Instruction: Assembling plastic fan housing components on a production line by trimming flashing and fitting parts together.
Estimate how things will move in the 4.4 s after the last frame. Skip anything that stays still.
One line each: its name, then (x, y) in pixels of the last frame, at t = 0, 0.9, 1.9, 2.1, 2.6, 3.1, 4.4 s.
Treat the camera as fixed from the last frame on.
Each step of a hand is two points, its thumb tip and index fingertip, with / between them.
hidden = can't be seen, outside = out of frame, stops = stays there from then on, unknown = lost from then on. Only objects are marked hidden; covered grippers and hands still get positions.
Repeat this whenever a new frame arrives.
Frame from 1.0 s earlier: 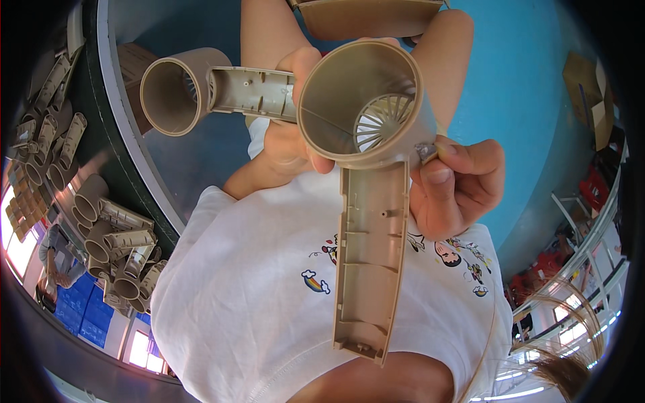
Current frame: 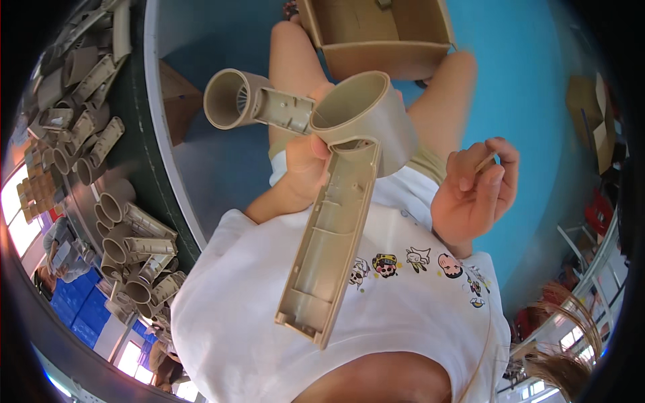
beige plastic fan housing: (348, 176) (329, 148) (190, 335) (193, 336) hidden hidden hidden
beige plastic fan housing: (258, 104) (213, 105) (189, 366) (195, 375) (121, 302) (238, 38) outside
small trimming knife: (486, 162) hidden (311, 12) (312, 14) (358, 19) (399, 28) hidden
left hand: (288, 153)/(349, 85) (245, 213)/(194, 210) (193, 347)/(197, 355) (192, 353)/(197, 361) (143, 371)/(160, 354) (150, 114)/(247, 105) outside
right hand: (501, 170)/(491, 142) (303, 49)/(297, 37) (302, 20)/(306, 27) (303, 21)/(306, 27) (327, 33)/(311, 32) (410, 33)/(401, 26) (427, 67)/(425, 74)

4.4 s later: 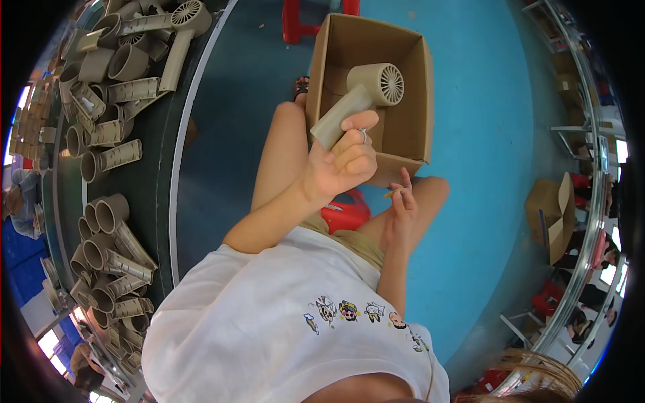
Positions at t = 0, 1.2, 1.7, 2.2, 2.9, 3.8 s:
beige plastic fan housing: (359, 99) (361, 117) stops
small trimming knife: hidden (364, 157) (358, 102) outside hidden hidden
left hand: (345, 110)/(344, 129) (344, 155)/(353, 161) (351, 114)/(345, 120) outside unknown
right hand: (396, 191)/(393, 197) (368, 155)/(364, 150) (375, 117)/(367, 106) (424, 83)/(418, 84) (433, 93)/(434, 100) (365, 51)/(359, 50)

